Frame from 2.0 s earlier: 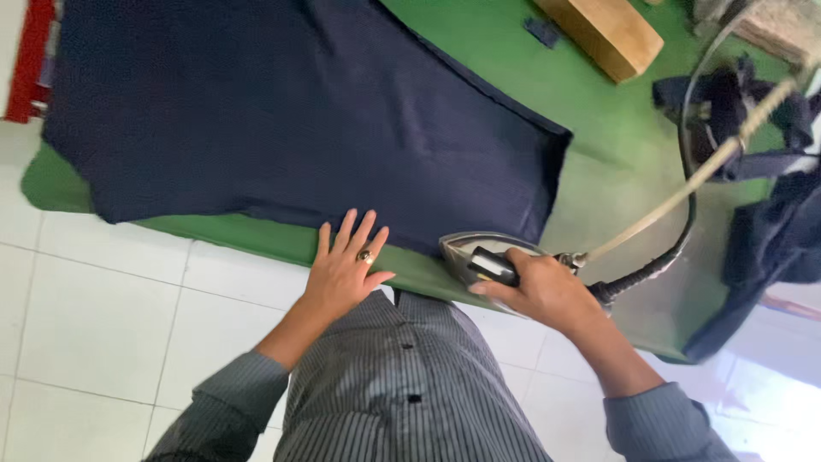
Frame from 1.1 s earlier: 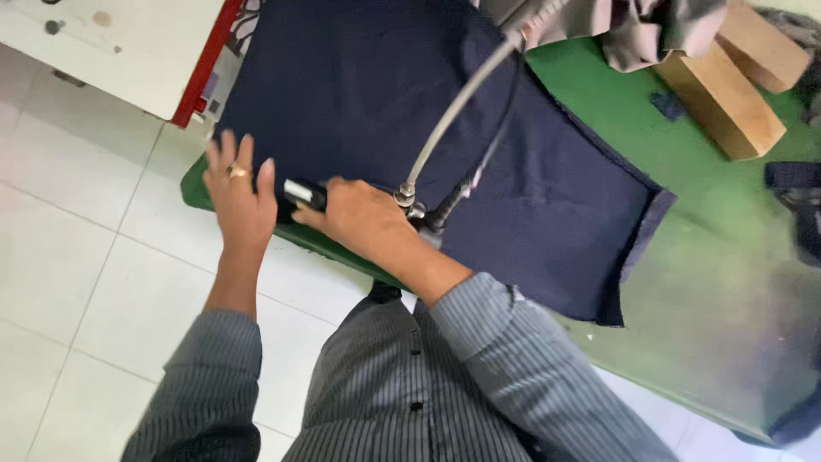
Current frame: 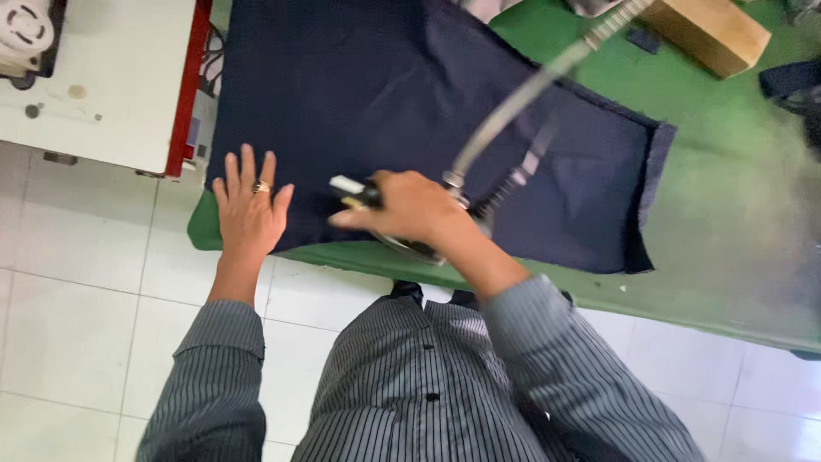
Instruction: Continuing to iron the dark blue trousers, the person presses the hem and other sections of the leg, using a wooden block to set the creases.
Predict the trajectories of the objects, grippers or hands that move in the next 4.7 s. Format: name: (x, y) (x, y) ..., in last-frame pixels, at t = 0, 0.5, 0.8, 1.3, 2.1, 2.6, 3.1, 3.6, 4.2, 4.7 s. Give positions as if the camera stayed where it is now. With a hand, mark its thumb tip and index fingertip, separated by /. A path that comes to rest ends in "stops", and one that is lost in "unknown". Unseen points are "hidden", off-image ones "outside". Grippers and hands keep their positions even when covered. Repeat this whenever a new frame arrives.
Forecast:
steam iron: (408, 218) (347, 232) (406, 239) (468, 221) (628, 249) (665, 259) (674, 296) (673, 262) (686, 160) (675, 226)
left hand: (293, 193)/(271, 159) (236, 193)/(229, 166) (279, 158)/(268, 131) (355, 211)/(343, 182) (522, 262)/(507, 226) (599, 309)/(597, 294) (611, 216)/(612, 203) (679, 144)/(691, 142) (621, 302)/(630, 271) (614, 309)/(604, 306)
right hand: (330, 228)/(377, 204) (294, 286)/(318, 256) (366, 275)/(362, 256) (437, 249)/(443, 230) (598, 261)/(605, 243) (634, 292)/(634, 269) (629, 315)/(645, 296) (670, 213)/(673, 241) (708, 91)/(700, 128) (680, 178)/(685, 201)

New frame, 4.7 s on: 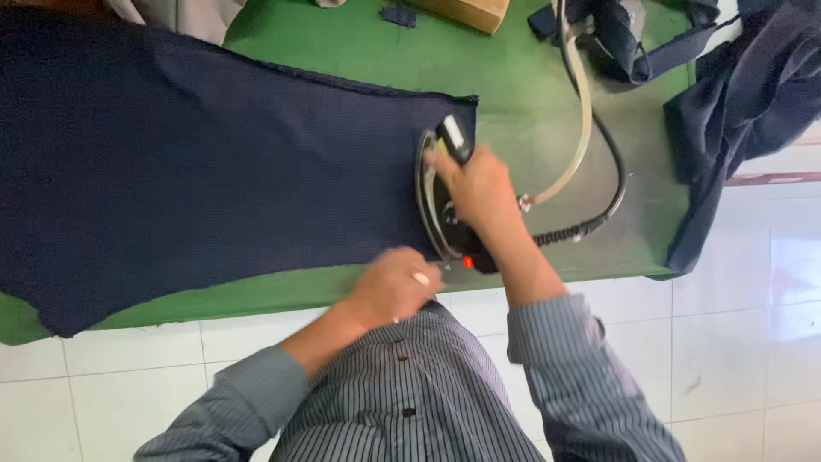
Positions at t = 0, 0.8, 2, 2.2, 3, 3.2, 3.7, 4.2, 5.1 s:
steam iron: (454, 203) (439, 216) (441, 149) (436, 184) (292, 207) (315, 127) (341, 193) (435, 224) (472, 237)
left hand: (438, 293)/(432, 291) (358, 213)/(331, 173) (360, 215)/(331, 174) (355, 209)/(329, 174) (199, 224)/(161, 204) (210, 232)/(162, 204) (237, 232)/(191, 209) (415, 276)/(379, 251) (514, 300)/(484, 266)
right hand: (433, 158)/(465, 173) (408, 168)/(447, 182) (419, 88)/(459, 105) (403, 141)/(450, 147) (220, 209)/(277, 194) (258, 90)/(306, 98) (310, 200)/(331, 176) (410, 232)/(426, 212) (436, 278)/(447, 234)

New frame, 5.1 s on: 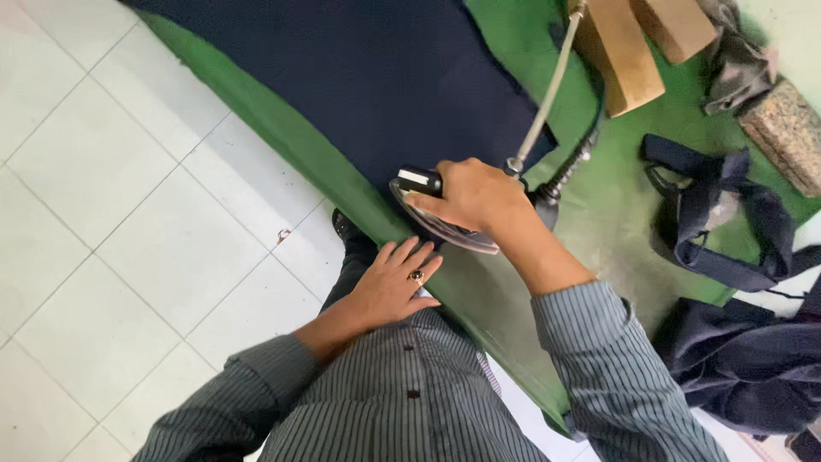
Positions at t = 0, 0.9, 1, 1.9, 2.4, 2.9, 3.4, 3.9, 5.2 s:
steam iron: (462, 212) (397, 198) (391, 188) (455, 153) (509, 156) (506, 148) (447, 224) (499, 200) (532, 159)
left hand: (441, 311)/(446, 263) (321, 110)/(302, 68) (309, 95)/(289, 53) (402, 111)/(394, 71) (419, 273)/(451, 236) (421, 236)/(444, 202) (542, 141)/(559, 119) (565, 156)/(560, 152) (620, 43)/(664, 44)
right hand: (408, 207)/(446, 197) (350, 177)/(384, 172) (347, 174)/(381, 166) (437, 108)/(469, 129) (509, 103)/(532, 131) (508, 77)/(522, 124) (465, 169)/(471, 214) (541, 143)/(528, 190) (565, 91)/(560, 144)

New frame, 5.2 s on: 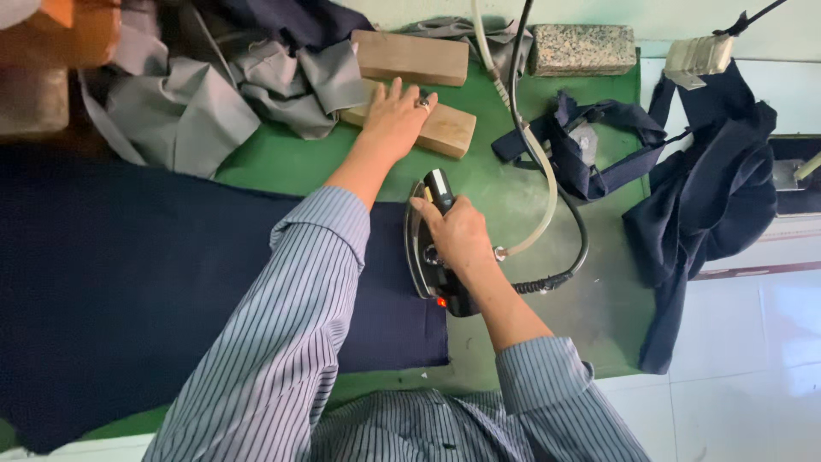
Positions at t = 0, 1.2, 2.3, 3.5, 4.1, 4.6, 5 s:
steam iron: (440, 250) (500, 246) (513, 259) (507, 209) (507, 209) (493, 248) (341, 398)
dark blue trousers: (180, 289) (180, 289) (180, 289) (214, 312) (223, 338) stops
light wooden block: (413, 121) (428, 267) (442, 149) (446, 138) stops
left hand: (413, 122)/(440, 95) (453, 278)/(434, 248) (462, 161)/(476, 132) outside (176, 409)/(129, 412) (333, 398)/(301, 375) (144, 368)/(103, 347)
right hand: (416, 204)/(447, 225) (469, 214)/(497, 219) (510, 240)/(533, 242) (454, 334)/(478, 362) (561, 297)/(575, 298) (484, 204)/(520, 264) (310, 438)/(343, 398)

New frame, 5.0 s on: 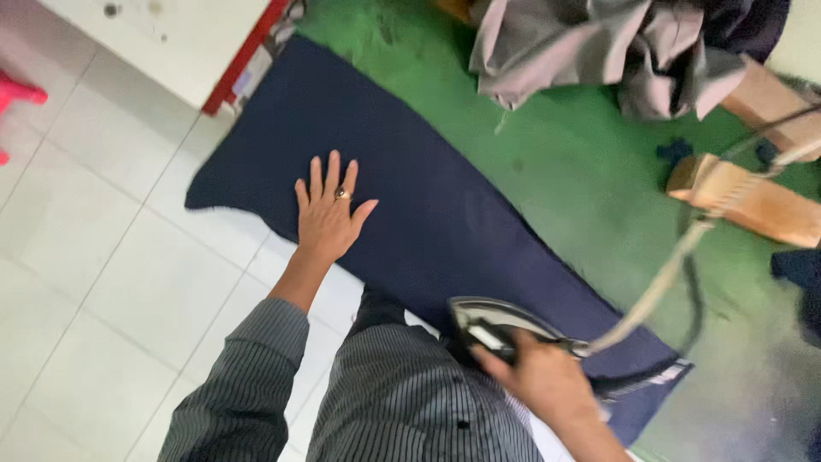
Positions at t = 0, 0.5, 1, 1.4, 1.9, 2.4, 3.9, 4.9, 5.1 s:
steam iron: (520, 349) (381, 148) (397, 157) (495, 187) (555, 232) (588, 283) (647, 299) (757, 400) outside
left hand: (374, 207)/(354, 168) (312, 154)/(289, 121) (295, 132)/(261, 103) (434, 244)/(422, 200) (464, 268)/(458, 221) (467, 266)/(461, 223) (480, 289)/(467, 246) (442, 270)/(420, 228) (449, 269)/(420, 233)
right hand: (478, 360)/(514, 349) (349, 144)/(396, 152) (361, 133)/(405, 152) (469, 163)/(503, 179) (517, 204)/(544, 221) (550, 251)/(572, 272) (557, 278)/(586, 272) (654, 354)/(682, 361) (712, 368)/(737, 377)

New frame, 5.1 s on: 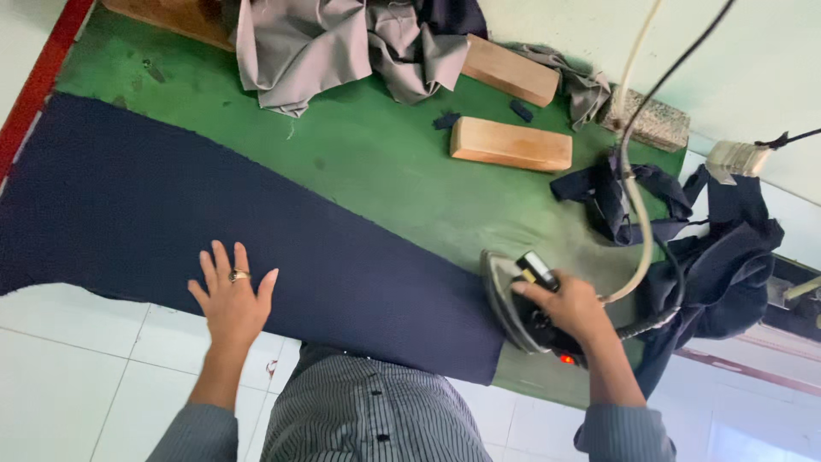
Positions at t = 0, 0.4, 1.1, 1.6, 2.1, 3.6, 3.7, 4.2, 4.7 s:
steam iron: (535, 305) (576, 223) (513, 198) (513, 198) (513, 198) (506, 215) (497, 216) (182, 298) (127, 211)
dark blue trousers: (231, 237) (231, 237) (264, 248) (347, 289) (271, 163) (285, 233) stops
left hand: (278, 280)/(241, 254) (377, 317)/(356, 282) (150, 144)/(154, 114) (91, 135)/(83, 150) outside (230, 258)/(192, 226) (251, 263)/(216, 228) (145, 219)/(104, 193) (95, 319)/(94, 324)
right hand: (511, 290)/(542, 292) (563, 183)/(579, 210) (488, 314)/(499, 285) unknown

